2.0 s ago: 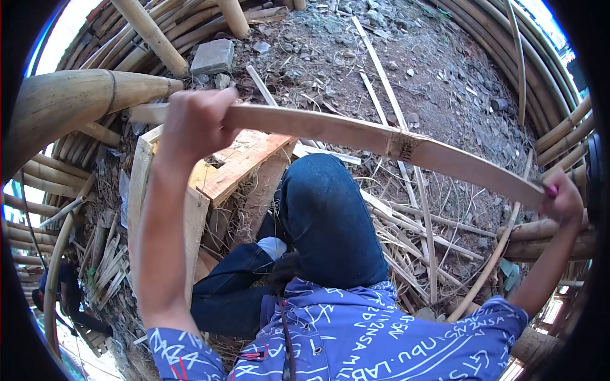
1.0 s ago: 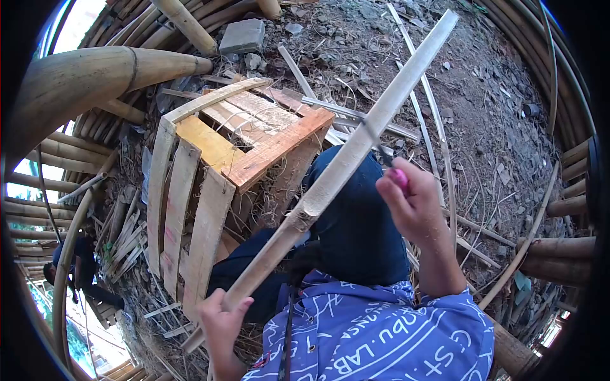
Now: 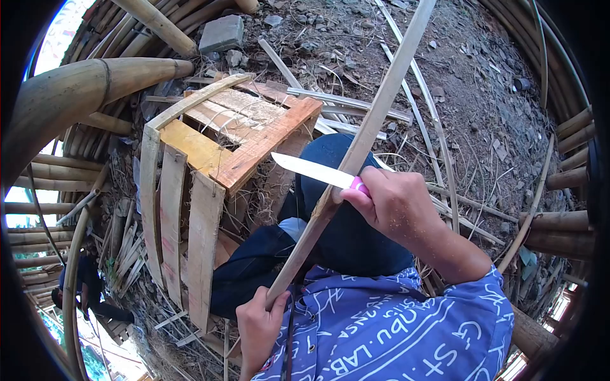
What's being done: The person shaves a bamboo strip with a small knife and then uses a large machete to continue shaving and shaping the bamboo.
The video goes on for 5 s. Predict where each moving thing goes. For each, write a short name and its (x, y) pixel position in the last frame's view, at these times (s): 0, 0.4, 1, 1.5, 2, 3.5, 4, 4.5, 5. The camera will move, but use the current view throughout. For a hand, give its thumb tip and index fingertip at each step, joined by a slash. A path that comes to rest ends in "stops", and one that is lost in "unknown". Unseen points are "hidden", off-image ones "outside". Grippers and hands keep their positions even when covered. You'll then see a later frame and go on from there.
pale bamboo strip: (334, 190) (336, 186) (347, 172) (346, 155) (371, 127) (375, 141) (382, 152) (374, 155) (376, 156)
small knife with pink handle: (329, 175) (352, 120) (348, 104) (386, 90) (387, 149) (396, 22) (389, 40) (381, 61) (366, 80)
left hand: (287, 291)/(272, 301) (296, 296)/(278, 307) (273, 301)/(265, 307) (275, 294)/(267, 291) (302, 269)/(302, 276) (296, 292)/(296, 299) (300, 305)/(302, 299) stops
right hand: (342, 190)/(369, 188) (364, 138)/(386, 142) (365, 118)/(386, 129) (353, 123)/(358, 116) (361, 141)/(366, 153) (409, 29)/(427, 51) (444, 12)/(463, 42) (391, 75)/(419, 91) (431, 5)/(455, 36)

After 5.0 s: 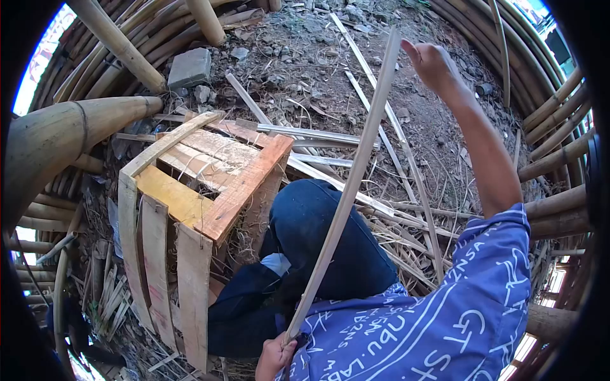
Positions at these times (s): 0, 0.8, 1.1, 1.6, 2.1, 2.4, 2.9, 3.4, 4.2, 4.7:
pale bamboo strip: (351, 188) (274, 192) (300, 187) (324, 190) (325, 194) (325, 198) (323, 193) (336, 197) (339, 208) (338, 200)
small knife with pink handle: (343, 125) (316, 176) (320, 180) (322, 176) (321, 175) (335, 139) (346, 68) (347, 105) (346, 168) (359, 84)
left hand: (297, 336)/(294, 331) (275, 345)/(282, 350) (288, 340)/(283, 338) (284, 334)/(269, 334) (292, 340)/(275, 340) (294, 345)/(274, 343) (295, 345)/(277, 343) (294, 342)/(272, 338) (297, 343)/(281, 342) (293, 340)/(282, 341)
right hand: (400, 38)/(422, 65) (333, 190)/(357, 188) (335, 190)/(356, 189) (337, 190)/(361, 190) (334, 187)/(361, 180) (347, 154)/(371, 154) (362, 82)/(384, 94) (363, 94)/(382, 116) (353, 184)/(375, 186) (366, 95)/(382, 112)

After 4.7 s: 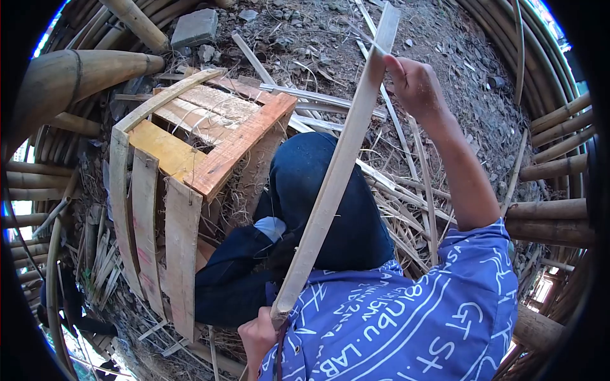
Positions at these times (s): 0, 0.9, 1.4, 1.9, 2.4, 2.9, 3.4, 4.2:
pale bamboo strip: (341, 164) (347, 167) (346, 171) (330, 158) (343, 155) (343, 147) (345, 148) (356, 152)
small knife with pink handle: (375, 44) (353, 105) (345, 139) (335, 177) (327, 166) (329, 161) (338, 123) (349, 133)
left hand: (283, 311)/(271, 312) (288, 314)/(273, 302) (288, 310)/(272, 298) (281, 285)/(273, 272) (285, 281)/(280, 267) (289, 281)/(281, 268) (287, 277)/(276, 264) (305, 263)/(291, 263)
right hand: (382, 54)/(396, 76) (368, 123)/(388, 137) (395, 60)/(409, 91) (349, 196)/(367, 198) (340, 179)/(366, 178) (342, 170)/(367, 167) (356, 138)/(373, 156) (358, 152)/(383, 155)

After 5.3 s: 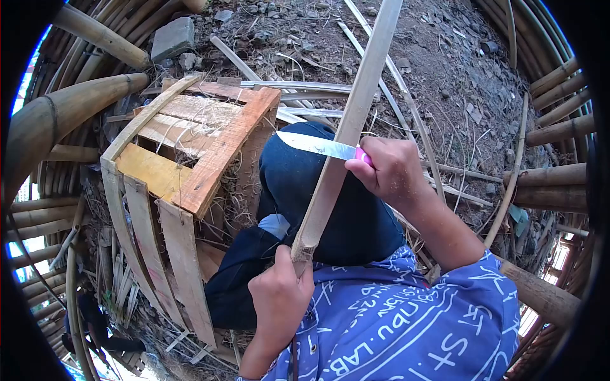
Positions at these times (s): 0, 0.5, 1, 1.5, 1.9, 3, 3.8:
pale bamboo strip: (345, 141) (341, 144) (342, 167) (344, 153) (341, 152) (333, 145) (327, 149)
small knife with pink handle: (329, 148) (317, 148) (346, 99) (394, 29) (321, 169) (322, 162) (380, 56)
left hand: (307, 258)/(293, 259) (303, 258)/(288, 259) (307, 248)/(293, 249) (307, 246)/(288, 233) (310, 232)/(290, 230) (319, 219)/(290, 237) (314, 223)/(286, 239)
right hand: (339, 160)/(368, 158) (333, 164)/(361, 169) (354, 119)/(383, 128) (402, 32)/(409, 62) (336, 183)/(365, 184) (324, 178)/(354, 164) (384, 68)/(391, 89)

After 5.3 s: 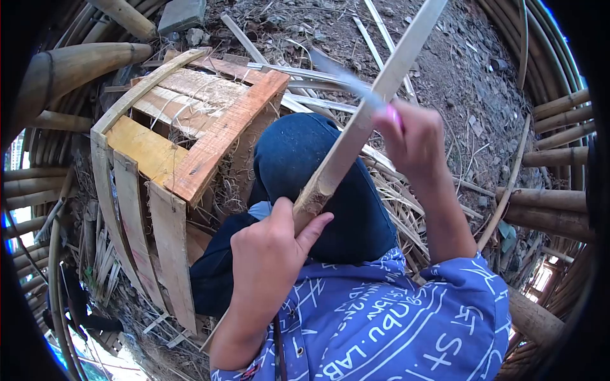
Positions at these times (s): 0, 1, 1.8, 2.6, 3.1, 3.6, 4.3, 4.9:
pale bamboo strip: (343, 154) (192, 126) hidden hidden hidden hidden hidden hidden
small knife with pink handle: (357, 86) (488, 81) (521, 87) (494, 71) (450, 51) (173, 180) (194, 178) (298, 176)
wide brown bamboo strip: (179, 339) (179, 339) (183, 333) (148, 354) (161, 333) (183, 305) (178, 295) (181, 284)
left hand: (328, 214)/(290, 225) (245, 372)/(232, 374) (194, 319)/(195, 315) (143, 351)/(149, 352) (159, 289)/(178, 295) (227, 261)/(251, 266) (177, 297)/(161, 302) (251, 306)/(155, 254)
right hand: (366, 114)/(391, 123) (407, 57)/(428, 101) (481, 55)/(483, 67) (440, 93)/(444, 101) (417, 87)/(408, 95) (194, 227)/(208, 212) (215, 222)/(233, 219) (247, 218)/(269, 175)

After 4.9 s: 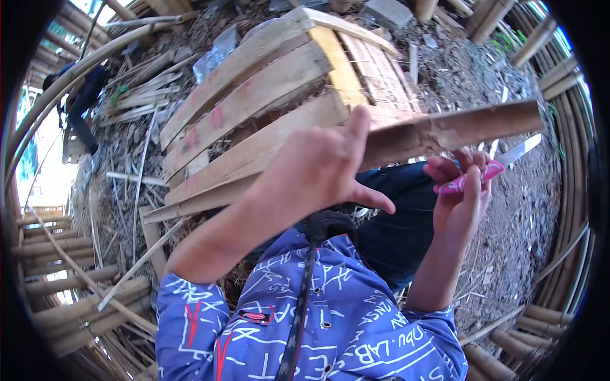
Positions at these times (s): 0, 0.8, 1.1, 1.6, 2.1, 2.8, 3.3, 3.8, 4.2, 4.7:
small knife with pink handle: (500, 162) (559, 193) (557, 150) (522, 154) (514, 155) (527, 153) (508, 160) (421, 186) (421, 182) (417, 183)
wide brown bamboo strip: (367, 150) (480, 185) (472, 156) (457, 146) (487, 152) (470, 156) (433, 184) (440, 181) (448, 175) (449, 176)
left hand: (385, 212)/(350, 116) (342, 213)/(356, 169) (344, 215)/(340, 180) (365, 220)/(339, 201) (384, 221)/(364, 191) (313, 240)/(304, 250) (320, 242)/(316, 254) (326, 243)/(321, 256) (333, 242)/(326, 252) (335, 240)/(325, 250)
right hand: (473, 158)/(472, 156) (547, 168)/(547, 173) (539, 128)/(542, 138) (508, 159)/(493, 166) (482, 150)/(479, 147) (505, 137)/(508, 152) (494, 157)/(482, 176) (425, 205)/(440, 214) (425, 197)/(444, 208) (420, 200)/(441, 213)

